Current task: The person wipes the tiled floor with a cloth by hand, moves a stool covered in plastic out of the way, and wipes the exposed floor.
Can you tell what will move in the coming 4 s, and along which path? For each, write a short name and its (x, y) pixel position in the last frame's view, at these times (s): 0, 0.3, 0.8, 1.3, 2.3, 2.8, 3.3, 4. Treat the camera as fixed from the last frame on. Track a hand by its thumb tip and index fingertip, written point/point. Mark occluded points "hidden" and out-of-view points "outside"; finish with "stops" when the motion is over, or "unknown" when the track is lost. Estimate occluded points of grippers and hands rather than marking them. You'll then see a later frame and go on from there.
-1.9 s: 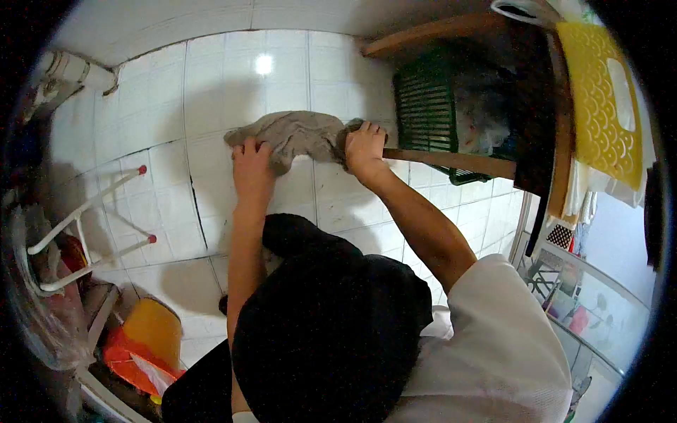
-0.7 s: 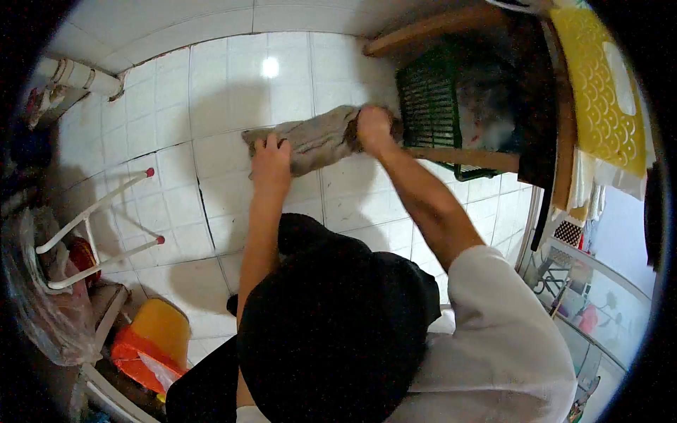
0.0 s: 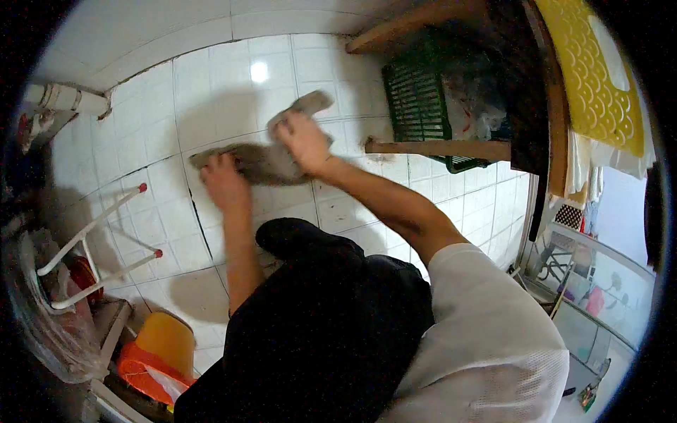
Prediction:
grey-brown cleaning cloth: (270, 161) (267, 113) (256, 200) (233, 90) (174, 113) (202, 135) (217, 62) (158, 72)
left hand: (230, 173)/(227, 159) (219, 174)/(213, 153) (216, 221)/(215, 217) (184, 140)/(175, 120) (157, 185)/(143, 167) (183, 193)/(184, 182) (164, 100)/(166, 90) (156, 87)/(149, 86)
right hand: (288, 134)/(285, 126) (314, 70)/(320, 62) (312, 196)/(312, 189) (281, 44)/(296, 34) (221, 72)/(220, 49) (262, 128)/(257, 117) (295, 62)/(302, 46) (180, 87)/(174, 77)

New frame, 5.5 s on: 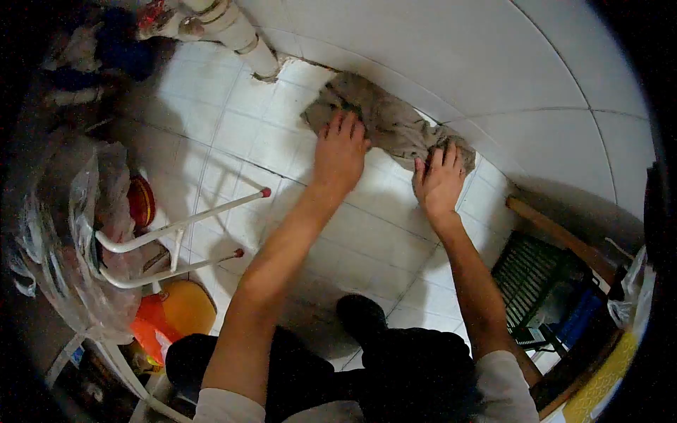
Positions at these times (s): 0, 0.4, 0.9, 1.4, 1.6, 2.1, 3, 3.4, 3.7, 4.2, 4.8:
grey-brown cleaning cloth: (389, 122) (413, 141) (395, 121) (411, 136) (384, 120) (422, 162) (422, 168) (416, 147) (398, 134) (355, 262) (402, 114)
left hand: (365, 133)/(358, 122) (394, 162)/(382, 141) (362, 113)/(348, 93) (378, 139)/(368, 116) (331, 96)/(309, 77) (400, 173)/(406, 157) (343, 161)/(320, 122) (362, 160)/(367, 124) (348, 118)/(355, 92) (310, 259)/(318, 258) (315, 114)/(307, 90)
right hand: (422, 159)/(437, 152) (446, 181)/(462, 170) (430, 164)/(447, 145) (437, 172)/(449, 153) (432, 168)/(441, 149) (436, 183)/(439, 165) (476, 194)/(496, 182) (460, 174)/(478, 162) (466, 170)/(472, 149) (398, 272)/(389, 258) (464, 184)/(482, 168)

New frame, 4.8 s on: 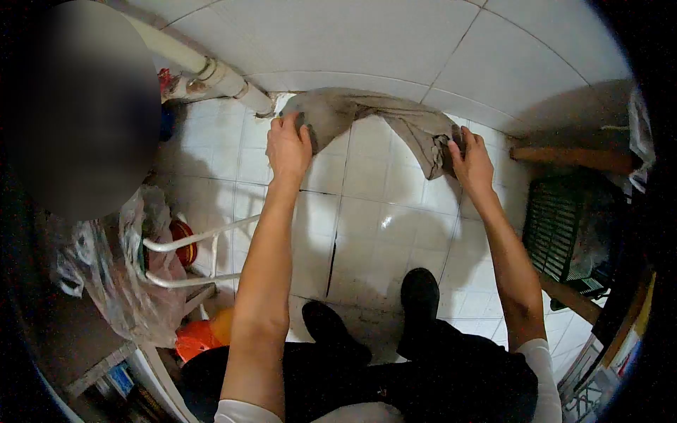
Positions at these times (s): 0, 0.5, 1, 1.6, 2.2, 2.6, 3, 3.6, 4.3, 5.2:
grey-brown cleaning cloth: (372, 105) (376, 111) (373, 121) (385, 121) (381, 109) (371, 104) (364, 101) (355, 102) (325, 85) (325, 107)
left hand: (307, 128)/(295, 112) (326, 103)/(319, 107) (335, 117)/(322, 116) (320, 90)/(323, 93) (328, 82)/(326, 84) (308, 82)/(306, 84) (298, 75)/(292, 78) (306, 73)/(301, 77) (239, 32)/(220, 34) (266, 59)/(241, 65)
right hand: (452, 145)/(464, 126) (474, 123)/(476, 114) (464, 149)/(471, 149) (471, 136)/(468, 141) (445, 130)/(442, 134) (442, 138)/(439, 140) (427, 123)/(422, 125) (413, 121)/(408, 123) (393, 123)/(385, 122) (381, 129)/(373, 129)

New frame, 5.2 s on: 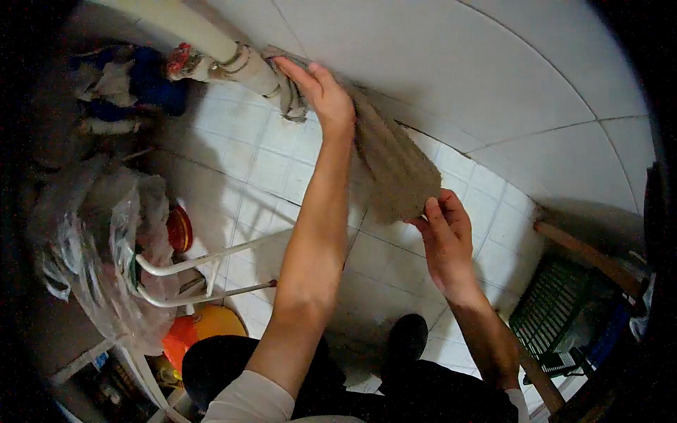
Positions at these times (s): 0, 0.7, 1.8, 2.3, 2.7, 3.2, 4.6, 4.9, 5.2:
grey-brown cleaning cloth: (376, 148) (355, 132) (457, 157) (504, 160) (494, 166) (483, 171) (496, 188) (430, 125) (436, 156)
left hand: (314, 62)/(279, 58) (285, 25)/(241, 22) (430, 32)/outside (508, 38)/outside (483, 68)/(464, 6) unknown
right hand: (434, 199)/(423, 192) (433, 177)/(420, 168) (524, 226)/(514, 219) (533, 232)/(527, 221) (526, 239)/(518, 233) (529, 225)/(518, 212) (525, 249)/(520, 241) (482, 208)/(474, 201) (478, 207)/(470, 200)

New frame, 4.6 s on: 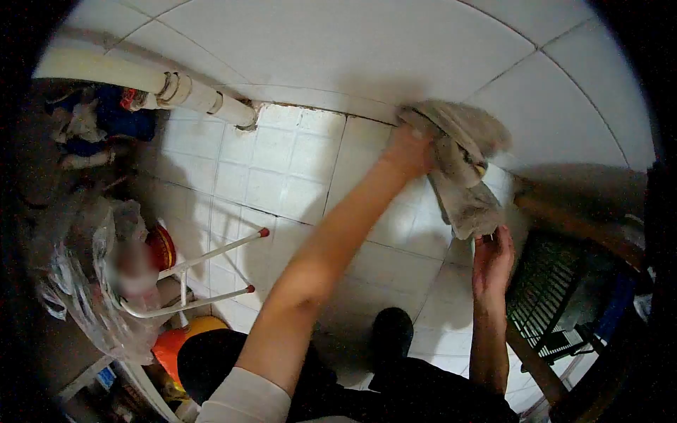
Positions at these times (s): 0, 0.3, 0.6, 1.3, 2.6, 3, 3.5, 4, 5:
grey-brown cleaning cloth: (457, 164) (351, 109) (372, 140) (396, 87) (458, 127) (449, 133) (315, 85) (450, 161) (382, 121)
left hand: (449, 147)/(447, 120) (287, 56)/(241, 60) (345, 98)/(302, 103) (314, 4)/(236, 11) (396, 91)/(344, 71) (415, 122)/(359, 102) (290, 84)/(285, 76) (439, 144)/(404, 125) (362, 103)/(350, 95)
right hand: (501, 226)/(495, 218) (431, 187)/(423, 181) (424, 186)/(415, 180) (478, 185)/(466, 177) (515, 152)/(537, 139) (525, 165)/(552, 172) (346, 122)/(331, 102) (488, 186)/(507, 171) (408, 132)/(417, 119)

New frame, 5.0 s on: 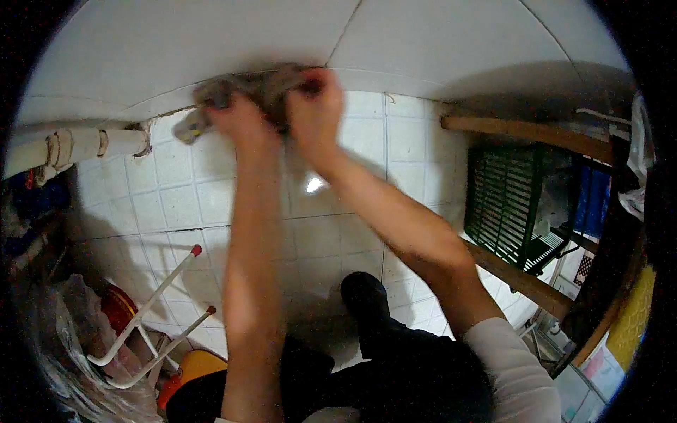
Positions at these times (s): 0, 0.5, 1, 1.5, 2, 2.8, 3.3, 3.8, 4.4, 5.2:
grey-brown cleaning cloth: (264, 90) (352, 106) (312, 153) (317, 105) (339, 206) (300, 108) (331, 252) (309, 124) (294, 108) (352, 109)
left hand: (239, 80)/(225, 77) (329, 112)/(304, 96) (218, 134)/(219, 129) (263, 125)/(257, 113) (241, 222)/(242, 206) (191, 140)/(208, 109) (244, 295)/(242, 286) (148, 173)/(158, 134) (196, 131)/(193, 113) (228, 174)/(228, 130)
right hand: (295, 91)/(300, 74) (396, 114)/(420, 100) (400, 167)/(406, 138) (382, 120)/(392, 107) (428, 184)/(443, 171) (390, 116)/(391, 96) (404, 246)/(393, 238) (436, 127)/(440, 100) (385, 108)/(390, 92) (427, 134)/(429, 107)

